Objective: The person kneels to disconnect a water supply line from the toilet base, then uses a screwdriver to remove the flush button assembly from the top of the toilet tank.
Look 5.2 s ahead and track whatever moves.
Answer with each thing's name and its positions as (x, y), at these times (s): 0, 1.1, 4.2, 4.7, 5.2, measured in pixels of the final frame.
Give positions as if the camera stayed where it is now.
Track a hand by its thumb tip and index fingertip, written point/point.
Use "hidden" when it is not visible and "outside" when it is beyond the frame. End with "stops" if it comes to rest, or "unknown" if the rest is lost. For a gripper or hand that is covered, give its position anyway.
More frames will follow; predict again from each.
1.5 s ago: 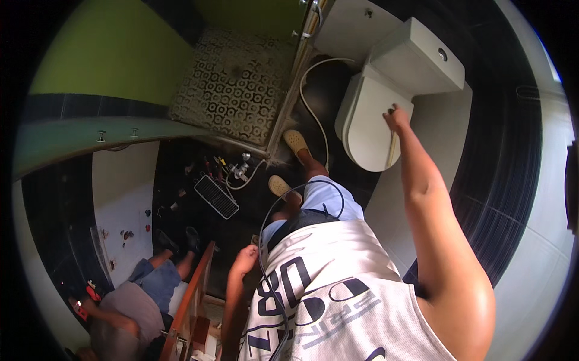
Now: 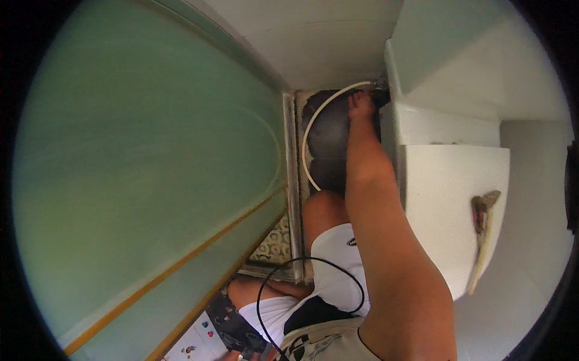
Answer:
cream flexible water hose: (307, 135) (307, 131) (316, 212) stops
adjustable wrench with red and black handle: hidden hidden hidden (262, 293) (247, 306)
left hand: outside (165, 337)/(144, 333) (257, 294)/(252, 293) (264, 289)/(260, 290) (238, 299)/(244, 301)
right hand: (368, 90)/(362, 90) (376, 79)/(376, 77) unknown

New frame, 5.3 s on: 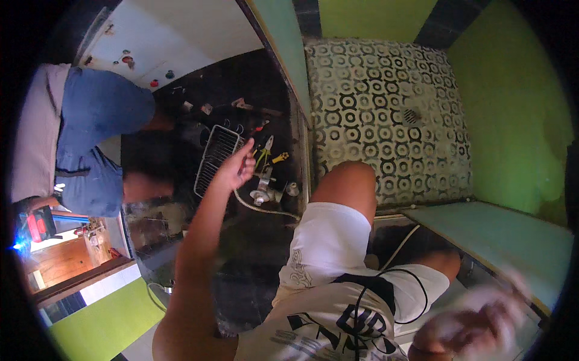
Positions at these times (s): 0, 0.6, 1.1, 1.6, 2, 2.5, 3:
adjustable wrench with red and black handle: (244, 162) (358, 236) (407, 256) (422, 265) (423, 269) (443, 296) (458, 274)
left hand: (247, 142)/(248, 155) (356, 271)/(354, 271) (380, 296)/(368, 296) (388, 308)/(377, 304) (389, 308)/(378, 305) (397, 321)/(406, 314) (535, 283)/(558, 197)
right hand: (470, 298)/(480, 271) (377, 217)/(364, 211) (430, 263)/(417, 241) (450, 277)/(436, 261) (440, 291)/(438, 260) (463, 324)/(460, 293) (486, 269)/(478, 265)

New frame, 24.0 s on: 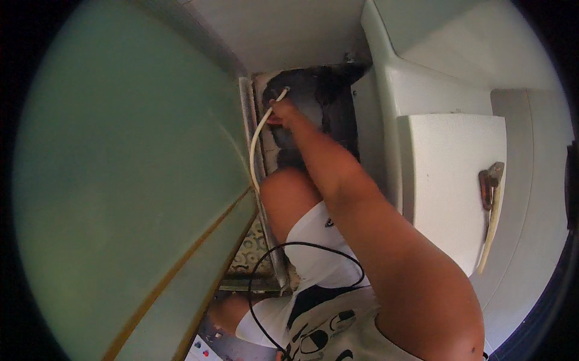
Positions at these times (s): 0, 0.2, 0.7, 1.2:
cream flexible water hose: (253, 149) (253, 156) (256, 257) outside
right hand: (269, 99)/(269, 106) (269, 98)/(269, 104) (270, 193)/(271, 188) outside/(406, 356)

